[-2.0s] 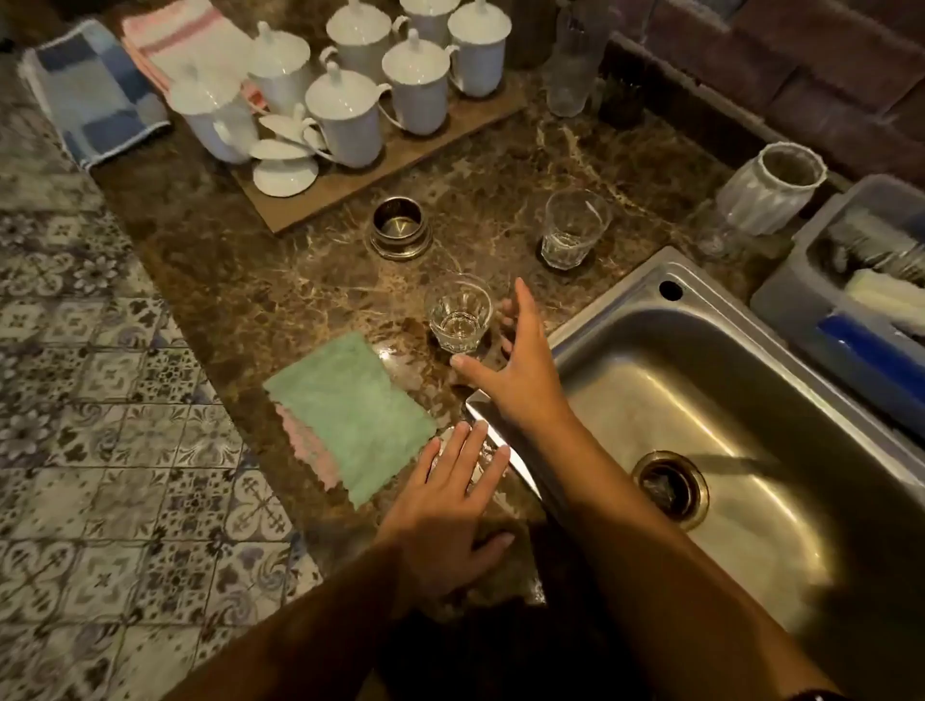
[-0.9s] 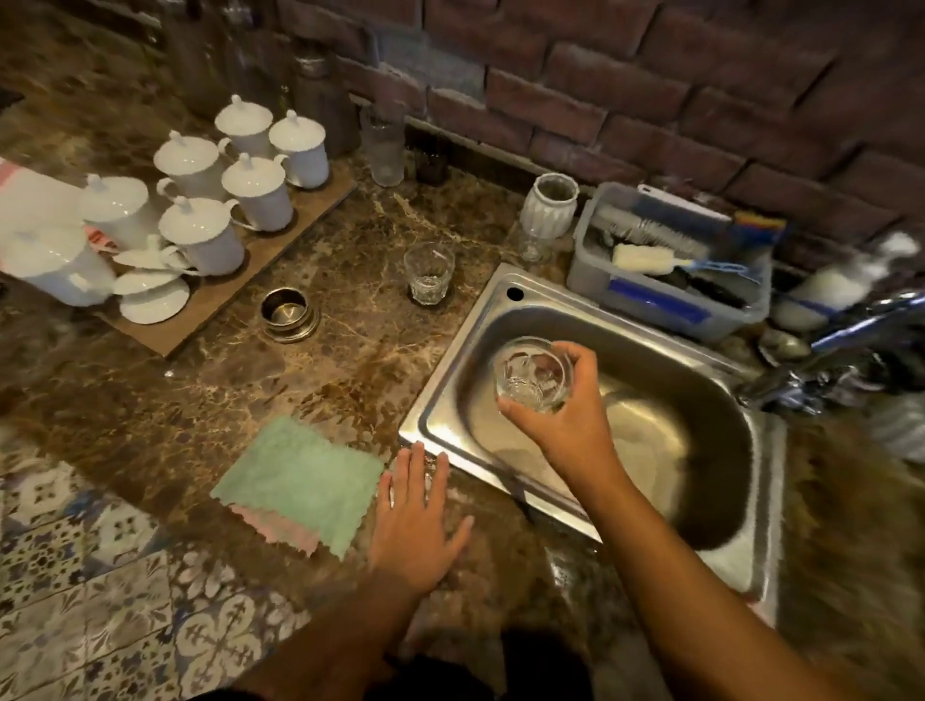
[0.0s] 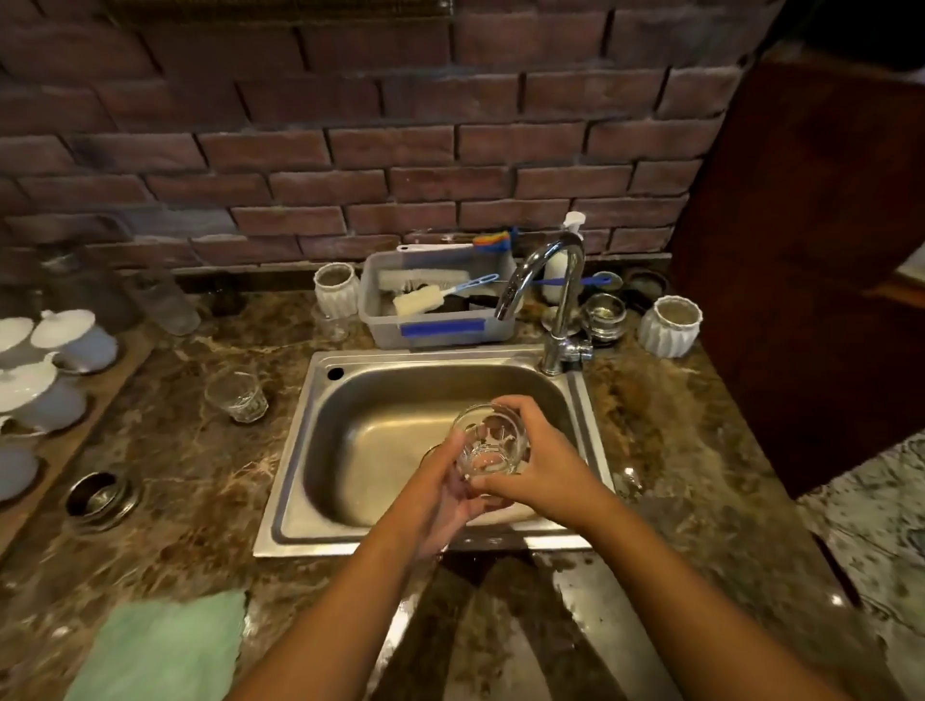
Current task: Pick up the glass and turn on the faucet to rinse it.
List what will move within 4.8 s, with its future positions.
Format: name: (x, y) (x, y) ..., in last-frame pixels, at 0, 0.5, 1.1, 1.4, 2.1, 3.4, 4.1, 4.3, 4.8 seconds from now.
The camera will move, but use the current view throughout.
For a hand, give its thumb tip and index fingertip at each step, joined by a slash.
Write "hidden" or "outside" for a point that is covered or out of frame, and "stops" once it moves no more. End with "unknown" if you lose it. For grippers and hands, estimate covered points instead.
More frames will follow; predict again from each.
small clear faceted glass: (488, 442) (484, 398) (485, 377) (489, 375) (492, 376) (482, 378) (477, 372) stops
left hand: (466, 427)/(493, 432) (462, 381)/(483, 391) (466, 360)/(488, 379) (469, 357)/(490, 375) (472, 360)/(494, 376) (461, 354)/(489, 374) (476, 359)/(490, 372) (461, 357)/(475, 363) (461, 363)/(479, 371)
right hand: (472, 484)/(488, 406) (579, 346)/(576, 346) (591, 312)/(570, 330) (595, 313)/(575, 336) (598, 313)/(575, 334) (473, 399)/(464, 399) (463, 387)/(456, 396) (471, 361)/(459, 365) (464, 374)/(456, 382)

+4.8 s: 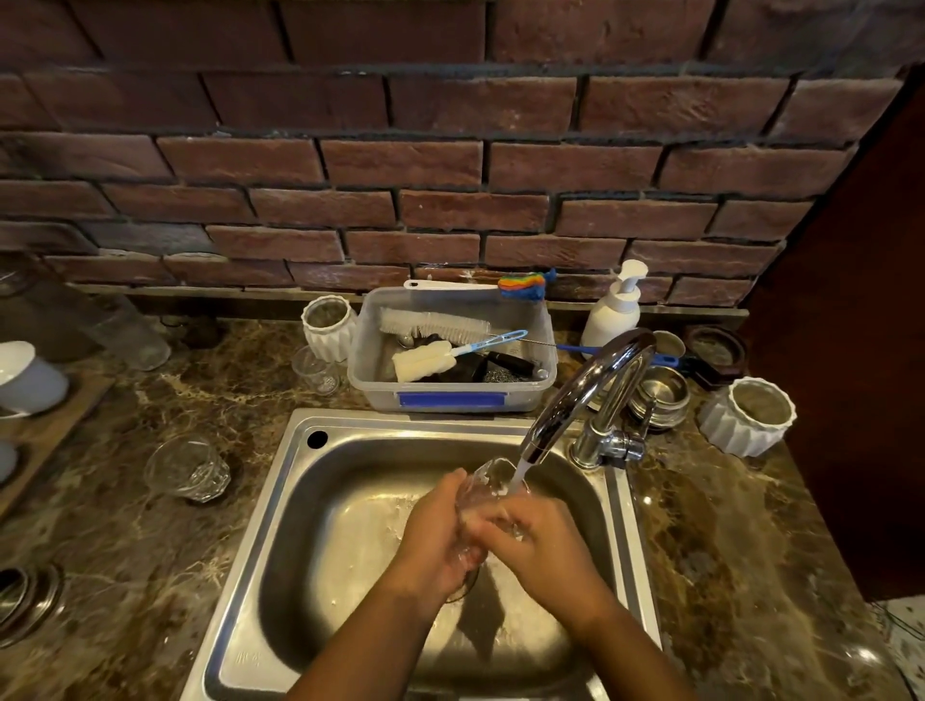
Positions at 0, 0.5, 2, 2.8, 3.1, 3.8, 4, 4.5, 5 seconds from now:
small clear faceted glass: (490, 496) (494, 496) (494, 509) (491, 489) (494, 513) (500, 508) (502, 514) (481, 506) (505, 520)
left hand: (469, 475)/(493, 486) (486, 485)/(502, 497) (471, 467)/(486, 474) (483, 474)/(502, 483) (498, 479)/(524, 501) (471, 452)/(528, 471) (471, 453)/(529, 480) (462, 455)/(519, 471) (486, 458)/(531, 487)
right hand: (469, 516)/(457, 524) (460, 517)/(454, 526) (502, 478)/(476, 479) (470, 490)/(466, 510) (486, 459)/(490, 489) (500, 437)/(497, 467) (503, 439)/(504, 475) (471, 457)/(485, 482) (526, 454)/(515, 478)

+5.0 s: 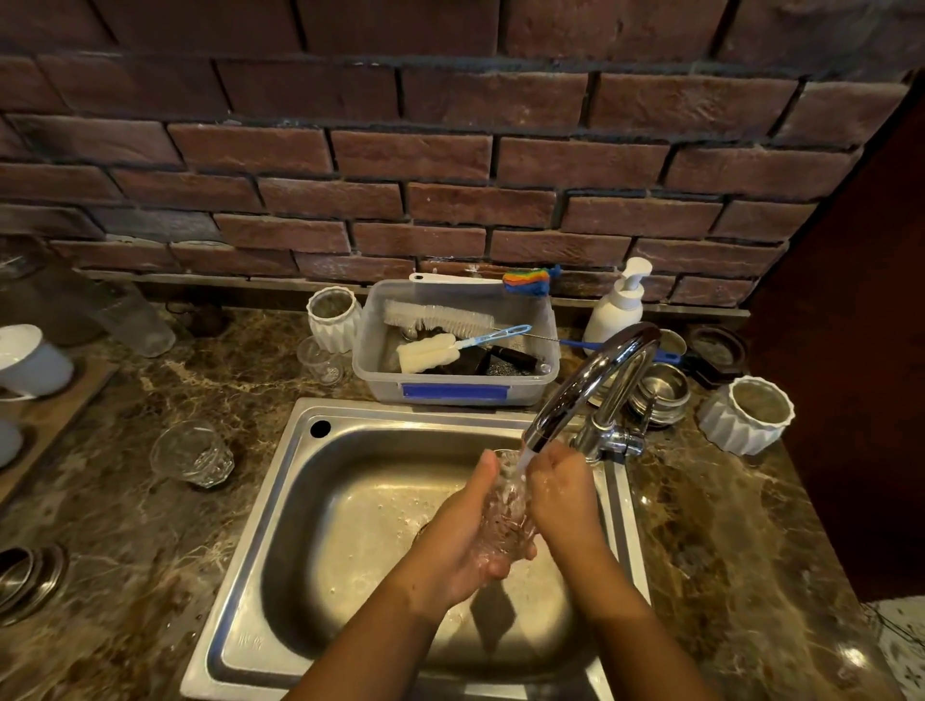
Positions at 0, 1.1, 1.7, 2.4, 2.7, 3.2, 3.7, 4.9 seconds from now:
small clear faceted glass: (507, 509) (491, 491) (492, 491) (498, 514) (494, 507) (494, 512) (502, 510) (492, 488)
left hand: (490, 448)/(534, 477) (486, 450)/(529, 482) (470, 453)/(517, 472) (478, 477)/(525, 493) (470, 472)/(516, 486) (485, 472)/(523, 496) (476, 468)/(522, 478) (474, 459)/(514, 477)
right hand: (529, 445)/(518, 468) (487, 456)/(491, 449) (479, 463)/(484, 469) (491, 457)/(503, 487) (503, 453)/(493, 461) (501, 435)/(498, 454) (488, 454)/(502, 476) (465, 473)/(491, 469)

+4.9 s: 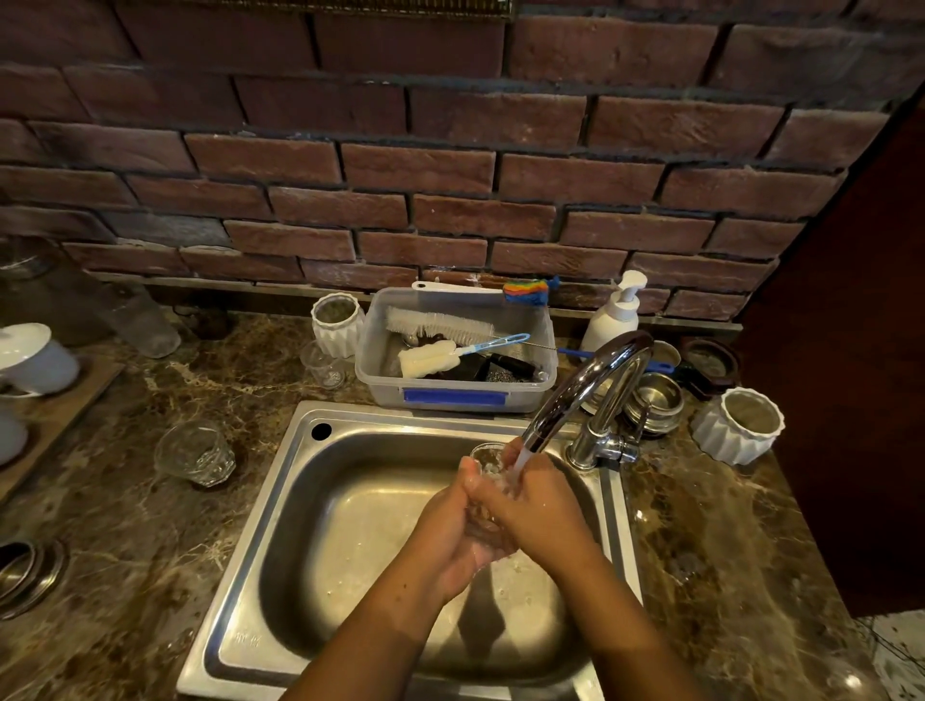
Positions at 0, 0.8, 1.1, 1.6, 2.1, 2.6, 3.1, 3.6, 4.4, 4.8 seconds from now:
small clear faceted glass: (490, 489) (498, 502) (493, 496) (500, 499) (505, 503) (498, 506) (495, 504) (492, 494) (498, 484) (487, 486)
left hand: (473, 461)/(511, 479) (485, 464)/(526, 480) (488, 462)/(523, 479) (486, 461)/(525, 472) (495, 462)/(529, 472) (481, 469)/(518, 478) (475, 468)/(514, 482) (471, 467)/(513, 483) (470, 448)/(487, 451) (477, 452)/(497, 470)
right hand: (464, 472)/(489, 471) (499, 463)/(502, 472) (481, 476)/(483, 457) (531, 446)/(512, 462) (513, 454)/(513, 477) (491, 460)/(501, 477) (470, 492)/(490, 462) (463, 510)/(488, 446) (484, 482)/(464, 477) (460, 526)/(443, 503)

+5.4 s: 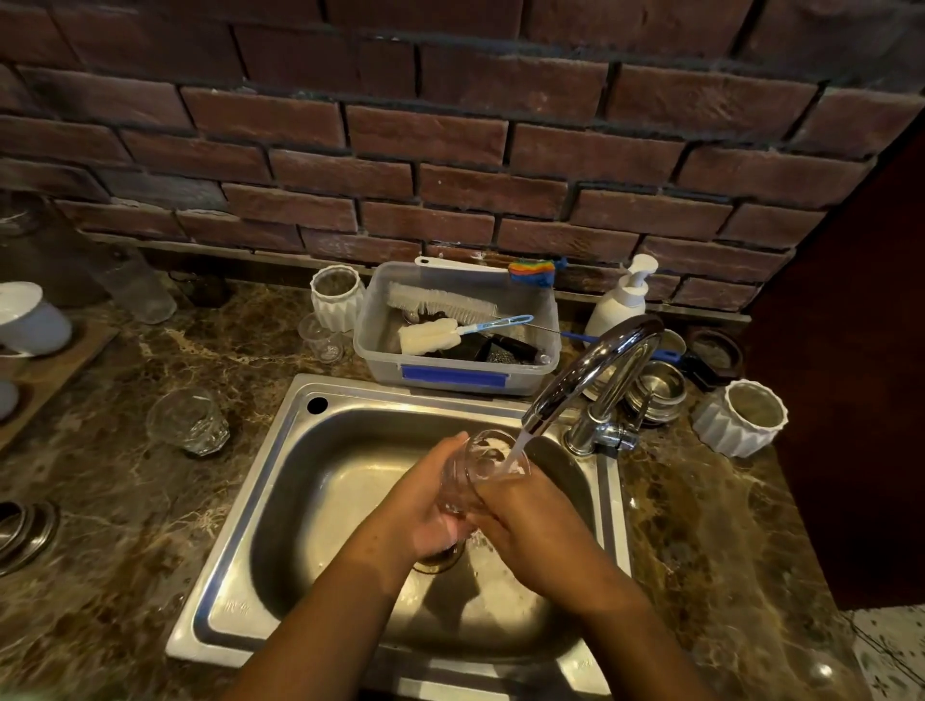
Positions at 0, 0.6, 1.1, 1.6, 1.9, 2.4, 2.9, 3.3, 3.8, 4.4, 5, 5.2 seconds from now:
small clear faceted glass: (484, 470) (493, 457) (493, 471) (482, 476) (502, 469) (491, 465) (495, 469) (487, 460) (494, 462) (505, 471) (501, 483) (492, 478)
left hand: (475, 439)/(496, 457) (467, 430)/(485, 442) (468, 424)/(482, 434) (474, 451)/(503, 465) (467, 426)/(483, 438) (485, 447)/(505, 460) (467, 427)/(487, 438) (455, 437)/(475, 445) (477, 445)/(492, 454) (480, 425)/(497, 439) (487, 441)/(539, 487) (488, 444)/(531, 479)
right hand: (466, 507)/(447, 492) (479, 465)/(458, 472) (502, 457)/(470, 454) (459, 510)/(444, 502) (505, 447)/(479, 454) (463, 489)/(454, 493) (502, 448)/(474, 451) (486, 460)/(459, 473) (472, 474)/(456, 487) (516, 441)/(486, 455) (528, 429)/(514, 444) (519, 440)/(489, 459)

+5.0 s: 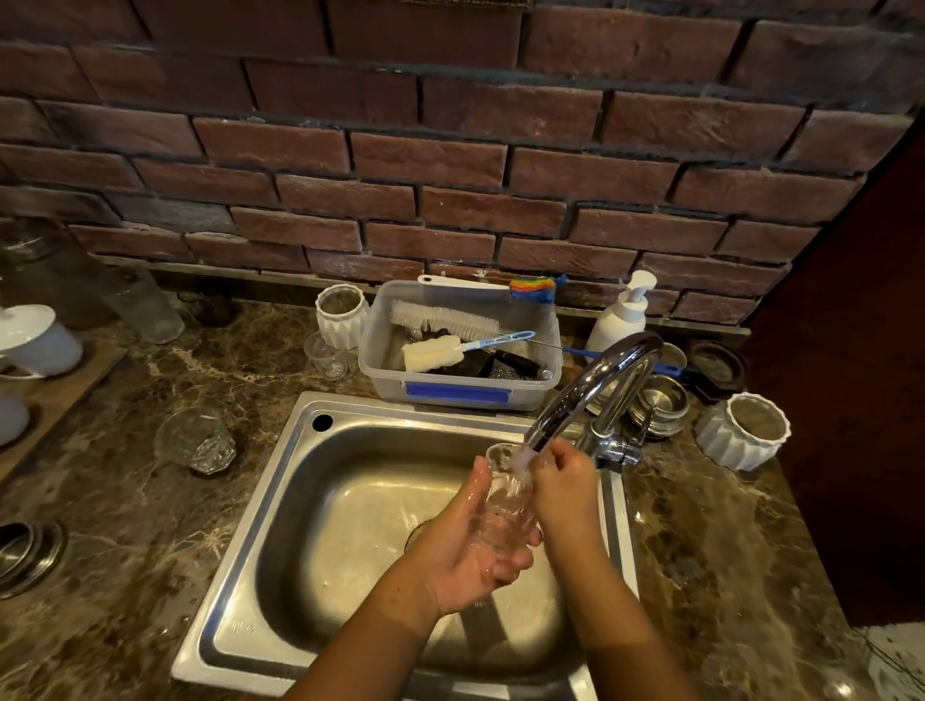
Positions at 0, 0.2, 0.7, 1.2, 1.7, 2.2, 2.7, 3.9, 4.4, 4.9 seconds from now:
small clear faceted glass: (506, 500) (497, 495) (498, 520) (502, 488) (505, 480) (503, 481) (501, 487) (489, 580) (469, 616) (466, 618)
left hand: (492, 457)/(544, 503) (493, 461)/(536, 495) (507, 489)/(520, 497) (486, 451)/(510, 450) (480, 450)/(487, 446) (481, 450)/(487, 451) (480, 452)/(484, 448) (469, 496)/(508, 534) (454, 537)/(493, 583) (437, 568)/(498, 593)
right hand: (532, 445)/(518, 460) (523, 456)/(494, 475) (518, 481)/(492, 489) (475, 533)/(501, 460) (480, 528)/(506, 451) (479, 530)/(503, 455) (478, 534)/(503, 457) (495, 526)/(473, 544) (466, 574)/(452, 580) (441, 655)/(471, 540)

